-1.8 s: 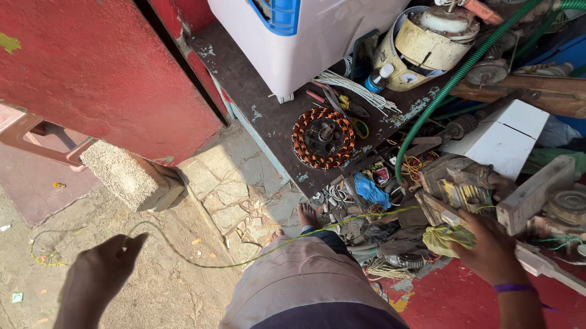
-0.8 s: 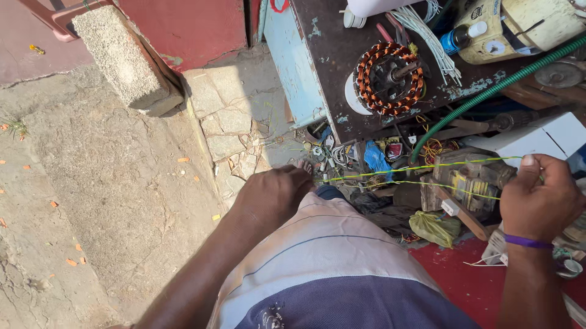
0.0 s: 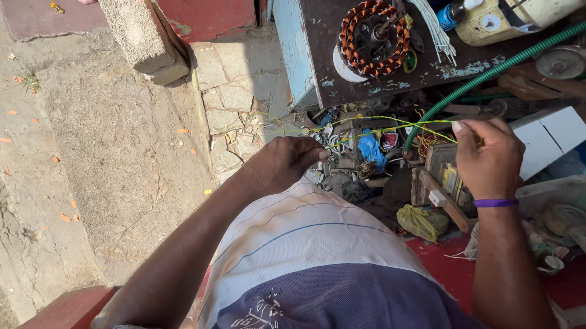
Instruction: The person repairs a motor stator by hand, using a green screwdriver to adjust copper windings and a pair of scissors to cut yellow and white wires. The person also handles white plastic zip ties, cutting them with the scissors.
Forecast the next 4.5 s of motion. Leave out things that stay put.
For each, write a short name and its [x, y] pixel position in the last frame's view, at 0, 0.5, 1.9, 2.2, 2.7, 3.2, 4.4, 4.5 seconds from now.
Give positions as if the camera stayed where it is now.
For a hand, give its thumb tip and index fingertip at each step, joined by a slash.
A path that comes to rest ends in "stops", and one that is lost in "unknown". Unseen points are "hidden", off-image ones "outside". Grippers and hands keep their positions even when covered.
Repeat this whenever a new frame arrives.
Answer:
yellow-green twisted wire: [389, 122] [399, 150] [402, 52] [392, 57] [393, 45] [397, 45] [437, 75] [428, 90]
left hand: [324, 154]/[318, 157] [376, 158]/[365, 159] [374, 75]/[372, 75] [372, 75]/[365, 73] [369, 72]/[367, 69] [367, 74]/[367, 71] [436, 73]/[430, 72] [424, 96]/[417, 99]
right hand: [462, 123]/[466, 116] [428, 152]/[423, 143] [432, 41]/[435, 31] [421, 45]/[422, 31] [419, 28]/[422, 19] [426, 34]/[428, 16] [439, 88]/[466, 58] [439, 94]/[451, 75]

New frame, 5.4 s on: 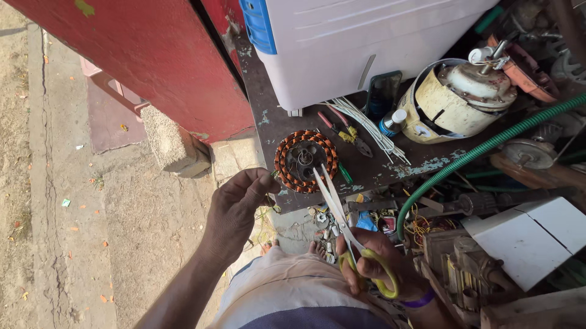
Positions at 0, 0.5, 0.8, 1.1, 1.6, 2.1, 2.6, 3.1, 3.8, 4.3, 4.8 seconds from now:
yellow-handled scissors: [349, 237] [287, 222] [287, 230] [284, 242] [317, 253] [444, 243] [439, 254] [265, 287] [220, 244] [366, 199] [351, 180]
yellow-green twisted wire: [273, 190] [266, 187] [266, 195] [267, 211] [308, 222] [387, 225] [382, 232] [181, 170] [165, 192] [212, 232] [199, 157]
left hand: [265, 179]/[278, 183] [249, 193]/[264, 196] [246, 198]/[261, 193] [263, 201]/[279, 192] [294, 232]/[304, 237] [317, 258]/[324, 259] [313, 266]/[317, 261] [205, 194]/[210, 192] [201, 206]/[210, 201] [219, 266]/[228, 262] [256, 276]/[263, 271]
right hand: [362, 259]/[339, 249] [290, 249]/[271, 235] [274, 259]/[275, 241] [271, 275]/[274, 254] [303, 291]/[300, 261] [438, 285]/[412, 250] [429, 299]/[418, 276] [261, 323]/[262, 305] [212, 260]/[231, 272] [357, 221]/[370, 210] [317, 301]/[303, 291]

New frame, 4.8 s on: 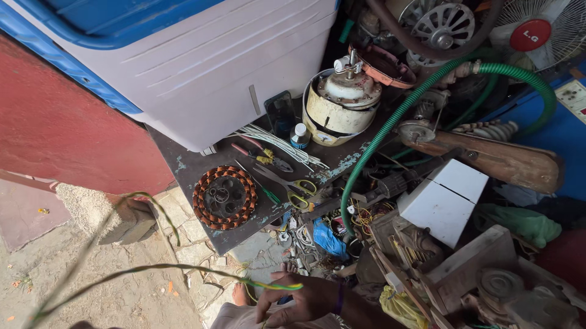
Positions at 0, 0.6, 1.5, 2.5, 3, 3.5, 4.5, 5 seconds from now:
yellow-green twisted wire: [114, 210] [297, 282] [253, 271] [159, 323] outside outside [311, 250] [234, 303]
yellow-green twisted wire offcut: [252, 288] [359, 201] [350, 194] stops
left hand: [209, 311]/[216, 304] [264, 308]/[270, 304] [251, 279]/[249, 279] [136, 313]/[160, 309] outside outside [87, 292]/[102, 292] [229, 315]/[238, 302]
right hand: [274, 314]/[261, 309] [378, 190]/[378, 186] [265, 283]/[261, 276] [230, 312]/[218, 305] outside/[207, 324] outside [339, 247]/[335, 245] [254, 312]/[254, 300]

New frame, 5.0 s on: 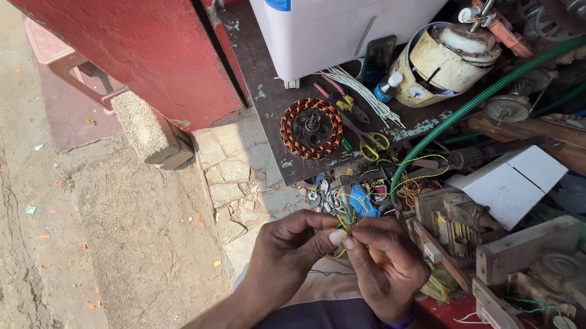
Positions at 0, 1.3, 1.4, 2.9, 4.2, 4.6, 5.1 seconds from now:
yellow-green twisted wire: [346, 224] [357, 131] [351, 125] [330, 131] stops
coil of white wire: hidden hidden hidden [348, 110] [367, 196] [343, 213] [329, 215]
left hand: [330, 236]/[335, 228] [352, 126]/[347, 125] [347, 125]/[325, 124] unknown
right hand: [349, 240]/[356, 228] [357, 152]/[354, 152] [350, 133]/[348, 142] [347, 113]/[347, 105] [362, 198]/[364, 172] [347, 199]/[336, 194] [337, 198]/[330, 193]

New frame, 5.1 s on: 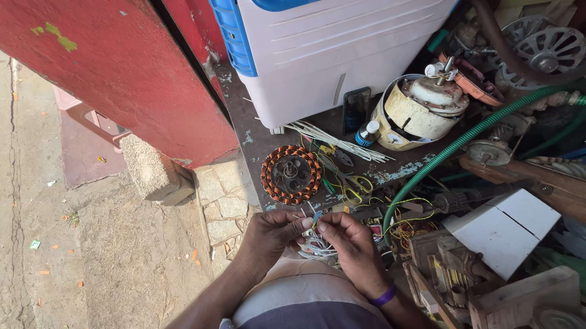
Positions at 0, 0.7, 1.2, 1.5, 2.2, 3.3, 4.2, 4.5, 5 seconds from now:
yellow-handled scissors: [345, 179] [343, 170] [363, 196] [351, 253] [243, 258] [224, 234] [229, 226] [235, 243] [236, 204]
coil of white wire: [316, 242] [269, 236] [246, 232] [238, 212] [149, 207] [141, 213] [157, 220] [140, 220] [94, 268]
left hand: [308, 222]/[309, 224] [276, 248]/[282, 244] [261, 233]/[264, 220] [263, 217]/[265, 205] [197, 195]/[205, 187] [196, 209]/[200, 203] [201, 212]/[207, 209] [187, 210]/[196, 205] [186, 230]/[200, 228]
right hand: [324, 226]/[318, 221] [350, 188]/[352, 177] [367, 208]/[364, 199] [343, 281]/[336, 251] [229, 280]/[225, 276] [206, 247]/[203, 260] [221, 236]/[219, 250] [213, 270]/[220, 253] [217, 242]/[213, 216]

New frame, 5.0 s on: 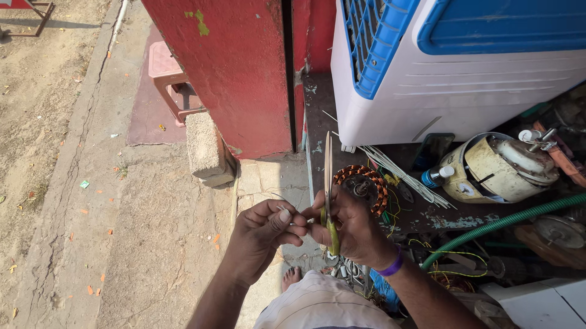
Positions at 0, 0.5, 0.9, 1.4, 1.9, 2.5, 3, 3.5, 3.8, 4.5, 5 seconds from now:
yellow-handled scissors: [329, 203] [338, 195] [332, 197] [324, 240] [318, 200] [426, 257] [424, 237] [420, 226] [431, 223] [438, 217] [438, 217]
coil of white wire: [300, 218] [308, 220] [305, 214] [312, 159] [337, 157] [357, 126] [334, 138] [338, 141] stops
left hand: [285, 211]/[295, 213] [297, 208]/[307, 207] [295, 202]/[305, 202] [280, 167]/[291, 164] [289, 175]/[300, 175] [327, 153]/[332, 151] [306, 160]/[311, 164] [361, 281]/[359, 278] [399, 220]/[394, 221] [386, 272]/[399, 237] [358, 213]/[359, 203]
right hand: [317, 231]/[318, 206] [319, 218]/[327, 198] [317, 219]/[326, 201] [325, 259]/[314, 261] [333, 208]/[311, 229] [408, 274]/[417, 256] [413, 258]/[431, 243] [422, 239]/[427, 222] [428, 235]/[436, 220] [394, 270]/[385, 265] [397, 221]/[399, 216]

